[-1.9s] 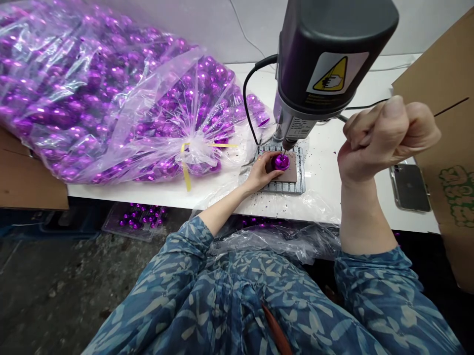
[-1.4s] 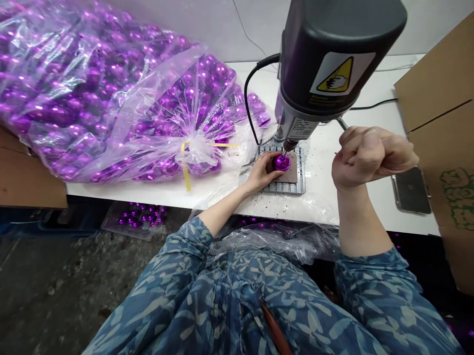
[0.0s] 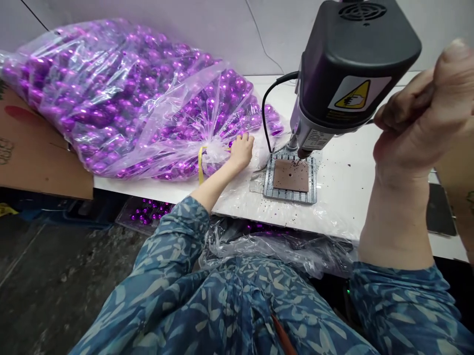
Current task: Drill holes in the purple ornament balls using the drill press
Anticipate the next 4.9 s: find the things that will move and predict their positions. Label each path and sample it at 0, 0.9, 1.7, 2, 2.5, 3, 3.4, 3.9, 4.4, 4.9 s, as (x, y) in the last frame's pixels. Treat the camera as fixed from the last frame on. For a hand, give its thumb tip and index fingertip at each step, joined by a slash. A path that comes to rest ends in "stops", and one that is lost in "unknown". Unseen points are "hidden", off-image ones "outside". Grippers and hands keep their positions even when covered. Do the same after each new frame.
drill press feed lever: (372, 121) (371, 124) (372, 125) (371, 125) (371, 126) (368, 126) (364, 132) (359, 137) (355, 141) (376, 123)
purple ornament ball: hidden (271, 168) (293, 169) (293, 169) (294, 171) (293, 170) (294, 171) (294, 171) (294, 171) (290, 173)
left hand: (249, 145)/(254, 142) (268, 160)/(271, 154) (293, 177)/(291, 161) (296, 180)/(292, 161) (300, 181)/(295, 165) (298, 179)/(294, 164) (298, 179)/(294, 164) (299, 179)/(294, 165) (299, 180)/(293, 164) (296, 182)/(290, 166)
right hand: (473, 47)/(424, 101) (469, 46)/(436, 106) (472, 56)/(440, 112) outside/(449, 109) (467, 58)/(447, 110) (459, 65)/(438, 116) (438, 105)/(401, 145) (391, 147)/(390, 167) (364, 165)/(364, 175) (430, 40)/(437, 89)

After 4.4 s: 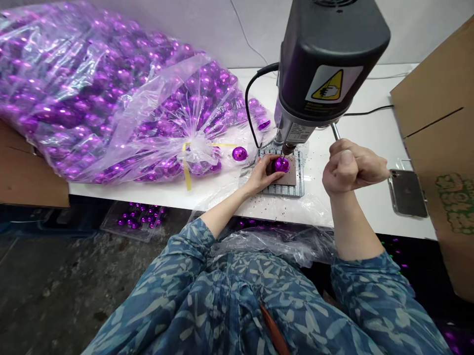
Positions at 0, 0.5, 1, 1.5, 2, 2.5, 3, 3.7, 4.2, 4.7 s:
drill press feed lever: (335, 132) (354, 113) (353, 114) (352, 113) (350, 111) (350, 111) (350, 111) (348, 114) (341, 125) (338, 129)
purple ornament ball: (239, 154) (239, 154) (239, 154) (245, 147) (267, 158) (278, 158) (281, 164) stops
left hand: (287, 173)/(281, 158) (284, 176)/(277, 160) (262, 224)/(258, 212) (250, 147)/(244, 140) (266, 155)/(264, 148) (280, 165)/(277, 151) (285, 172)/(281, 156) stops
right hand: (344, 155)/(346, 165) (401, 25)/(408, 77) (413, 21)/(397, 84) (421, 18)/(406, 79) outside/(411, 83) outside/(410, 81) outside/(407, 83) (440, 15)/(401, 96) (393, 111)/(376, 146) (354, 144)/(356, 160)

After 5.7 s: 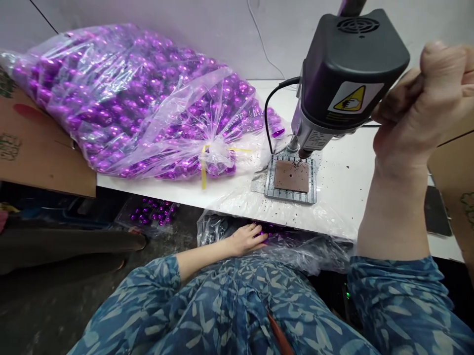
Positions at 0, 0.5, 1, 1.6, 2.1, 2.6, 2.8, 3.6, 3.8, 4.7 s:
drill press feed lever: (372, 124) (374, 117) (377, 115) (371, 121) (369, 124) (372, 126) (372, 125) (363, 131) (358, 135) (355, 139)
purple ornament ball: (277, 130) (277, 130) (279, 131) (245, 154) (281, 175) (292, 168) (295, 172) stops
left hand: (266, 250)/(267, 240) (256, 145)/(262, 143) (281, 137)/(284, 133) (238, 138)/(251, 148) (281, 174)/(275, 166) (292, 174)/(288, 161) (295, 180)/(292, 164) stops
right hand: (437, 24)/(415, 99) (448, 26)/(415, 101) (454, 29)/(413, 107) (450, 29)/(407, 100) (456, 50)/(413, 96) outside/(417, 98) outside/(421, 97) (459, 77)/(406, 122) (423, 108)/(388, 149) (376, 154)/(369, 169)

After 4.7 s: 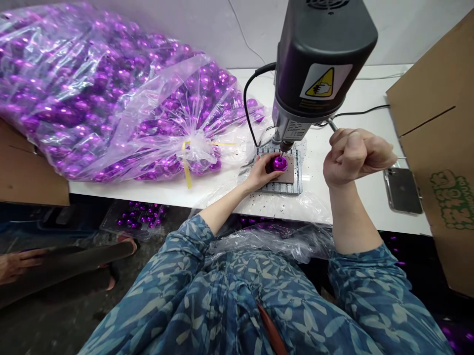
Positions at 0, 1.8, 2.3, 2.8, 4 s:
drill press feed lever: (333, 125) (352, 95) (351, 99) (350, 103) (344, 106)
purple ornament ball: hidden hidden (246, 121) (240, 161) (280, 163)
right hand: (351, 139)/(348, 155) (403, 6)/(385, 77) unknown

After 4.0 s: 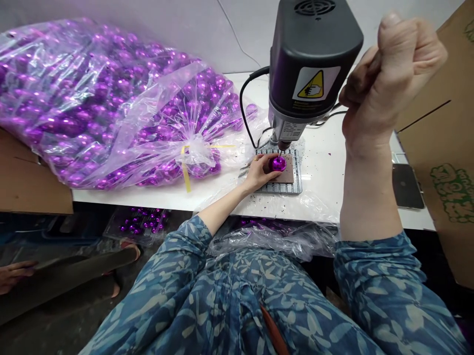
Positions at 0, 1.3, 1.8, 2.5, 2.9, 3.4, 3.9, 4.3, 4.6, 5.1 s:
drill press feed lever: (337, 106) (328, 124) (326, 126) (335, 106) (337, 105) (337, 103) (335, 109) stops
purple ornament ball: (278, 164) (279, 164) (279, 163) (261, 228) hidden hidden hidden hidden hidden hidden
purple ornament ball: hidden hidden hidden hidden hidden (237, 135) (261, 160) (271, 158) (276, 161) (278, 164)
left hand: (281, 173)/(278, 156) (282, 173)/(276, 158) (282, 172)/(276, 158) (270, 238)/(271, 224) (242, 138)/(248, 134) (235, 124)/(242, 124) (263, 162)/(259, 150) (274, 161)/(269, 150) (279, 169)/(274, 154) (283, 173)/(277, 157)
right hand: outside/(383, 67) (347, 136)/(346, 154) (334, 147)/(338, 161) (395, 4)/(379, 80) (398, 6)/(379, 84) outside/(383, 84) outside/(385, 79) (422, 22)/(388, 79) (446, 11)/(383, 80) (416, 36)/(379, 94)

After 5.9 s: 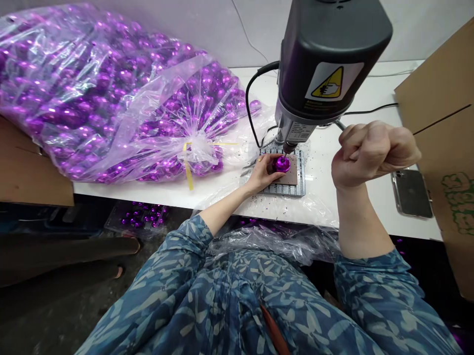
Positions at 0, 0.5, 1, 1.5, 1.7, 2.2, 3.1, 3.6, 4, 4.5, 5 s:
drill press feed lever: (340, 124) (337, 130) (353, 109) (355, 108) (354, 106) (355, 106) (353, 109) (352, 111) (351, 111) (351, 112) (346, 117)
purple ornament ball: (282, 165) (282, 165) (275, 185) hidden hidden hidden hidden hidden hidden hidden hidden
purple ornament ball: hidden hidden hidden hidden hidden (240, 140) (266, 160) (276, 158) (279, 161) stops
left hand: (285, 174)/(281, 158) (286, 174)/(281, 157) (284, 198)/(279, 183) (251, 169)/(254, 167) (234, 129)/(237, 126) (232, 127)/(240, 131) (264, 156)/(264, 150) (280, 166)/(275, 150) (282, 171)/(278, 153) (287, 173)/(281, 156) (288, 172)/(279, 157)
right hand: (371, 131)/(373, 153) (348, 152)/(349, 165) (400, 15)/(404, 69) (425, 1)/(413, 73) outside/(407, 78) (432, 1)/(412, 77) (463, 11)/(413, 74) outside/(411, 75) outside/(411, 74) (468, 12)/(410, 74) (431, 63)/(385, 117)

